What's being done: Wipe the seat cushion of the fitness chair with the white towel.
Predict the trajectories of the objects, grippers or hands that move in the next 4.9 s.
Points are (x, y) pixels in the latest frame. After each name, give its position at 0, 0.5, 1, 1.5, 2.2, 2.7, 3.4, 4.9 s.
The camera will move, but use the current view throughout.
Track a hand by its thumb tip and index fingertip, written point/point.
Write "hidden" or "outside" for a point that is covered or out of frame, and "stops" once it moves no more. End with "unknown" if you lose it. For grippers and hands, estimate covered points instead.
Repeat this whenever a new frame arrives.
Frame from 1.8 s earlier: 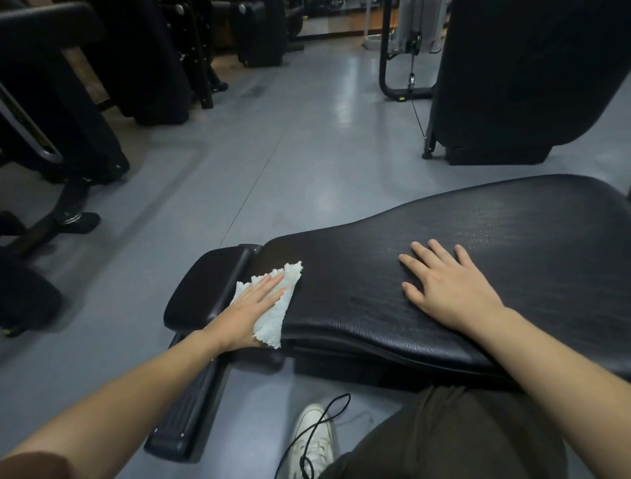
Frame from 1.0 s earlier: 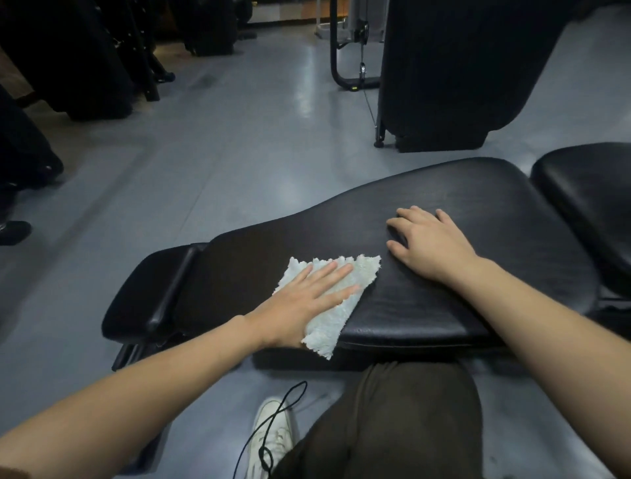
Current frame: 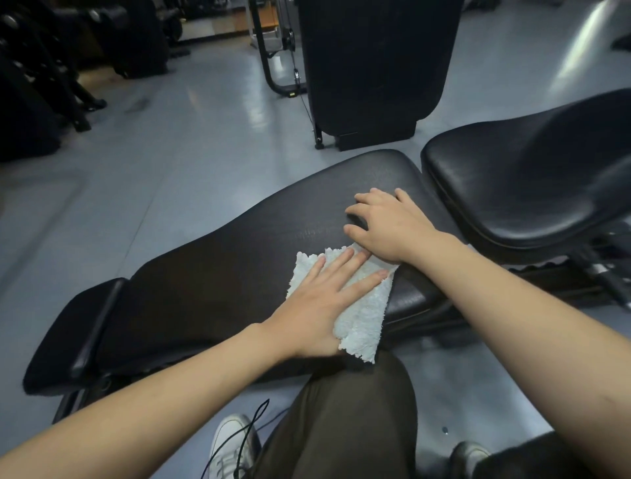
white towel: (348, 298) (384, 290) (406, 286) (283, 304) (169, 318) (106, 345) (67, 359) (109, 287)
left hand: (348, 331)/(382, 267) (388, 322)/(424, 252) (408, 322)/(426, 262) (292, 344)/(305, 279) (194, 357)/(183, 293) (111, 378)/(103, 325) (102, 380)/(70, 331) (127, 287)/(128, 276)
right hand: (346, 222)/(347, 207) (356, 209)/(351, 207) (349, 216)/(351, 214) (320, 241)/(321, 225) (188, 314)/(196, 283) (127, 332)/(137, 302) (116, 341)/(128, 309) (136, 342)/(147, 315)

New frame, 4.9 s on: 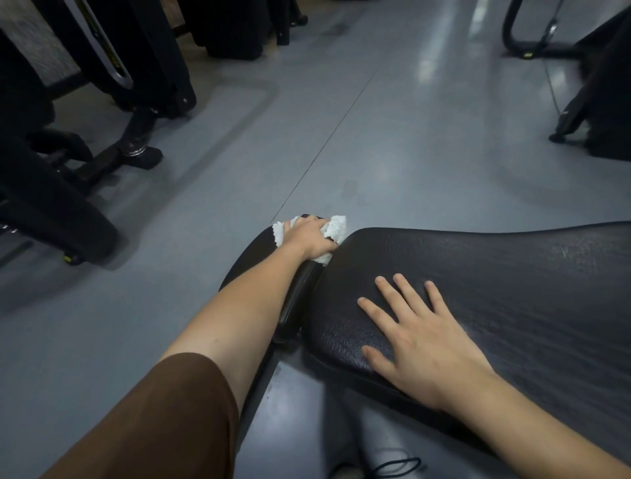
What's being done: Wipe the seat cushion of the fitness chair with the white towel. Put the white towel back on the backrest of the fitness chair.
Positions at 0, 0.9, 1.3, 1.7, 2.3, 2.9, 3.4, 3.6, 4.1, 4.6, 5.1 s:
white towel: (314, 235) (264, 254) (247, 286) (260, 306) (290, 271) (274, 298) (280, 361) (319, 363) (566, 433) hidden hidden
left hand: (334, 245)/(333, 230) (287, 250)/(263, 241) (277, 283)/(243, 266) (293, 323)/(266, 284) (304, 297)/(309, 245) (304, 315)/(284, 268) (296, 368)/(297, 304) (320, 381)/(333, 299) outside/(575, 270) outside unknown
right hand: (366, 348)/(372, 307) (366, 349)/(371, 308) (366, 350)/(373, 312) (365, 347)/(362, 292) (367, 348)/(364, 293) (367, 349)/(364, 294) (333, 404)/(336, 327) (306, 420)/(322, 322) (603, 405)/(577, 322) unknown

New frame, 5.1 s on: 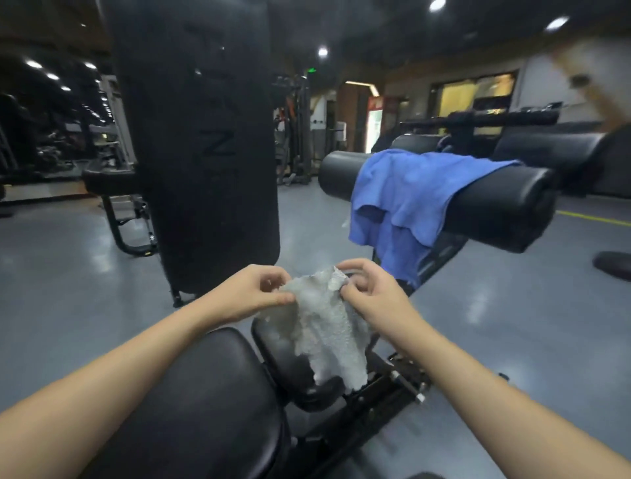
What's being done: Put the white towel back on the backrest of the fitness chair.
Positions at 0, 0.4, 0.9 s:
white towel: (323, 324) (412, 261) (489, 179)
left hand: (297, 299)/(291, 297) (387, 219)/(380, 219) (457, 133)/(455, 125)
right hand: (343, 290)/(335, 273) (451, 223)/(445, 207) (548, 129)/(547, 120)

